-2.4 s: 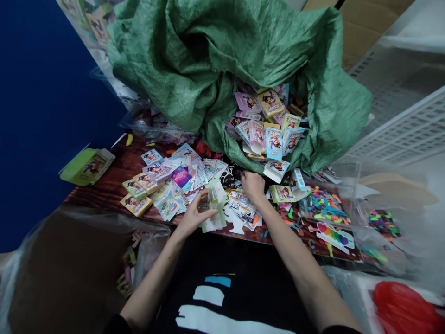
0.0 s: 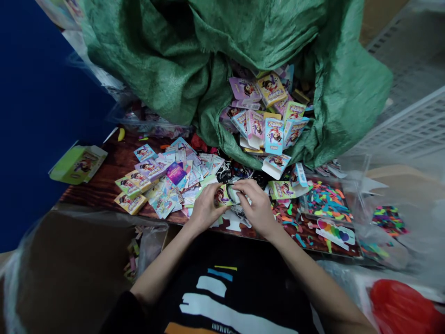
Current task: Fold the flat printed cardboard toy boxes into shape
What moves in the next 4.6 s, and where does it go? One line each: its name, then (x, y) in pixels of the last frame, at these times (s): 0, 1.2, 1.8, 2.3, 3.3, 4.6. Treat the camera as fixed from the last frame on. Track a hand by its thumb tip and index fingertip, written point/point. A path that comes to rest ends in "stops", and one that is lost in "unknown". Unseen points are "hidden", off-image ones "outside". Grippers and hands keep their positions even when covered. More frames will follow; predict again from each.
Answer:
light green printed toy box: (226, 195) (226, 203) (224, 200) (235, 214) (236, 218) (141, 164)
left hand: (227, 204)/(224, 186) (224, 211)/(223, 193) (233, 210)/(220, 192) (231, 219)/(231, 198) (231, 220)/(228, 200) (137, 166)/(127, 154)
right hand: (239, 191)/(230, 189) (234, 206)/(230, 209) (237, 206)/(232, 201) (244, 202)/(244, 205) (240, 206)/(244, 208) (240, 218)/(235, 214)

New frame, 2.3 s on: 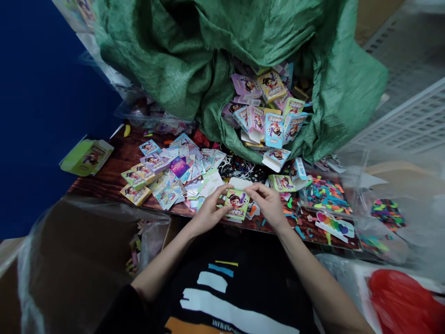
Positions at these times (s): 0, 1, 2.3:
light green printed toy box: (237, 201) (237, 206) (148, 155)
left hand: (233, 205)/(233, 187) (232, 207)/(230, 189) (144, 156)/(135, 146)
right hand: (246, 189)/(245, 193) (242, 193)/(246, 196) (242, 205)/(237, 203)

